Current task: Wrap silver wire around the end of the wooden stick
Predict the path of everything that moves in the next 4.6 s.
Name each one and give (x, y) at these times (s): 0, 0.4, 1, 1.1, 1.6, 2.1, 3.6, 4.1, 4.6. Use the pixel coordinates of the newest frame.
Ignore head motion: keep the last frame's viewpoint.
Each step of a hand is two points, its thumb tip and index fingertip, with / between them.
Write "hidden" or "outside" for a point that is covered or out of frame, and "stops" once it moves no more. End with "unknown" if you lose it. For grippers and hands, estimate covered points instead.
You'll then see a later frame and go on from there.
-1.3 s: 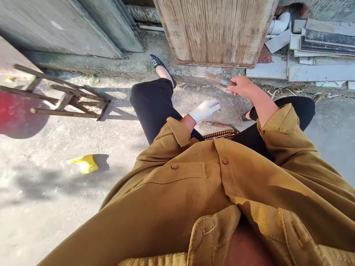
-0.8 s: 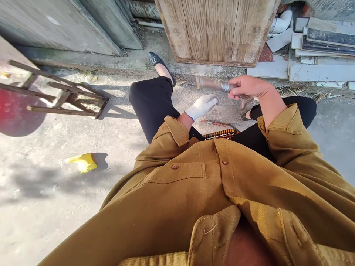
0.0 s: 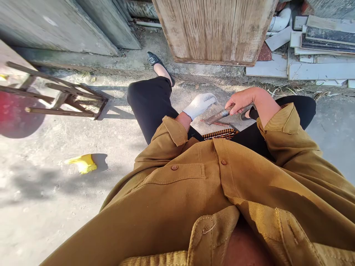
wooden stick: (221, 115) (221, 77) (216, 97) (221, 75) (221, 111) (227, 67) hidden (223, 82) (216, 95)
silver wire: (225, 113) (225, 78) (223, 96) (226, 77) (224, 109) (231, 70) (224, 113) (227, 83) (222, 95)
left hand: (214, 99)/(215, 104) (220, 106)/(221, 111) unknown
right hand: (231, 116)/(234, 115) (226, 85)/(228, 90) (224, 103)/(231, 103) (221, 83)/(229, 89) (226, 113)/(231, 112) (230, 76)/(234, 82) unknown

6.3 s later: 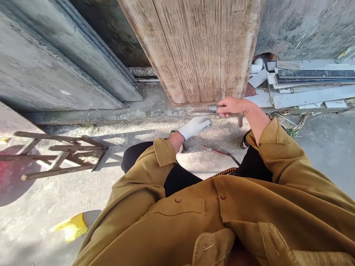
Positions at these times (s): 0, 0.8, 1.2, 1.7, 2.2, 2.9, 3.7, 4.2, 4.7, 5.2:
wooden stick: (208, 109) (216, 96) (219, 102) (222, 87) (221, 122) (224, 112) (224, 98) (216, 137) (222, 122) (216, 113)
silver wire: (214, 109) (222, 99) (224, 102) (227, 91) (225, 121) (227, 112) (228, 99) (221, 134) (225, 120) (223, 113)
thin reddish rod: (216, 151) (216, 151) (216, 151) (216, 151) (219, 144) (221, 142) (220, 139) (223, 139) (223, 136) (223, 134)
left hand: (212, 120)/(212, 125) (213, 111)/(213, 116) (218, 118)/(218, 124) (217, 115)/(218, 121) (211, 119)/(211, 122) (212, 116)/(213, 119) (217, 122)/(218, 126) (211, 115)/(211, 119) stops
right hand: (216, 115)/(222, 115) (219, 106)/(226, 108) (226, 107)/(231, 109) (223, 97)/(230, 102) (227, 126)/(232, 125) (230, 114)/(235, 115) (229, 104)/(234, 107) (226, 138)/(229, 135) (228, 123)/(233, 122) (223, 121)/(230, 119)

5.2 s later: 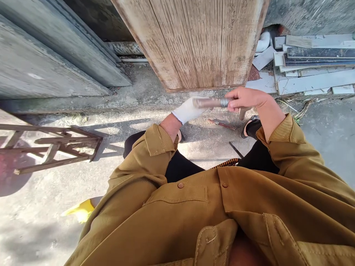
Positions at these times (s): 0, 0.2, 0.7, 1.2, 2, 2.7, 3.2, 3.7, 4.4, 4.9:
wooden stick: (216, 103) (225, 68) (223, 122) (234, 64) (222, 89) (218, 130) (218, 87) (217, 94) (219, 120) (221, 89)
silver wire: (224, 103) (231, 74) (227, 119) (238, 69) (229, 91) (223, 125) (223, 88) (224, 95) (224, 118) (227, 90)
thin reddish rod: (222, 124) (222, 124) (220, 124) (221, 119) (219, 116) (217, 113) (222, 109) (218, 113) (218, 123) (218, 118)
left hand: (210, 105)/(211, 109) (217, 110)/(217, 115) (211, 109)/(212, 112) (219, 114)/(218, 120) unknown
right hand: (224, 111)/(231, 110) (225, 79)/(235, 87) (231, 120)/(236, 120) (237, 75)/(238, 81) (226, 98)/(233, 100) (228, 131)/(232, 127) (222, 95)/(228, 97) (223, 104)/(229, 104) (230, 121)/(231, 121) (229, 97)/(233, 98)

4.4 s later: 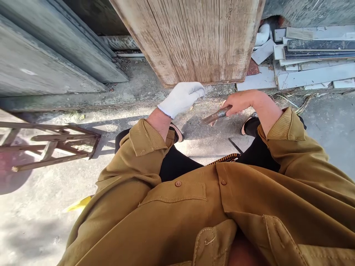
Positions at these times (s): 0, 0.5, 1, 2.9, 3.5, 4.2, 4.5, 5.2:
wooden stick: (217, 115) (219, 83) (212, 96) (220, 92) (222, 127) (219, 115) (218, 133) (222, 80)
silver wire: (222, 113) (225, 84) (221, 98) (228, 94) (225, 125) (223, 115) (223, 129) (227, 83)
thin reddish rod: (216, 117) (216, 113) (213, 115) (216, 115) (213, 114) (215, 110) (211, 115) (210, 119)
left hand: (203, 93)/(204, 98) (211, 111)/(210, 114) (202, 102)/(205, 105) (211, 110)/(211, 116) (213, 116)/(211, 119) (214, 120)/(213, 124) (211, 115)/(210, 119) (216, 121)/(217, 124)
right hand: (228, 116)/(230, 116) (227, 91)/(231, 92) (217, 110)/(222, 109) (226, 104)/(226, 104) (232, 127)/(234, 126) (228, 117)/(231, 117) (230, 130)/(230, 132) (228, 90)/(230, 91)

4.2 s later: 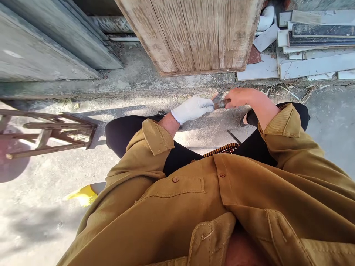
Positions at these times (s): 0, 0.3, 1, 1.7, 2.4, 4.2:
wooden stick: (217, 105) (215, 123) (220, 66) (214, 74) (216, 120) (217, 115)
silver wire: (221, 104) (220, 119) (226, 69) (221, 78) (221, 117) (220, 113)
thin reddish rod: (212, 99) (208, 104) (207, 108) (203, 109) (203, 116) (202, 122)
left hand: (211, 109)/(210, 114) (209, 104)/(208, 108) (214, 110)/(214, 114) (205, 97)/(207, 101) (210, 108)/(209, 111) (215, 111)/(213, 116)
right hand: (227, 108)/(230, 107) (228, 120)/(228, 122) (226, 77)/(229, 79) (214, 98)/(220, 95) (226, 119)/(228, 118) (224, 115)/(229, 112)

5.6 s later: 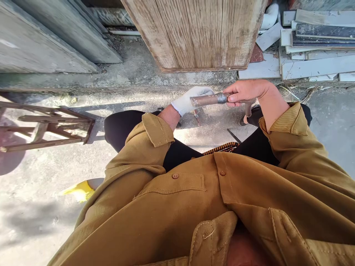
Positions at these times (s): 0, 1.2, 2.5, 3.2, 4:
wooden stick: (214, 99) (216, 85) (221, 68) (215, 107) (217, 115)
silver wire: (221, 98) (224, 86) (227, 71) (221, 105) (222, 112)
thin reddish rod: (196, 116) (197, 121) (198, 123) (194, 123) (192, 121)
left hand: (212, 96)/(211, 102) (218, 103)/(216, 109) (217, 110)/(218, 114) (212, 97)/(211, 103) (216, 102)/(213, 108)
right hand: (224, 108)/(232, 106) (223, 96)/(230, 94) (228, 80)/(232, 81) (228, 109)/(231, 108) (229, 114)/(231, 114)

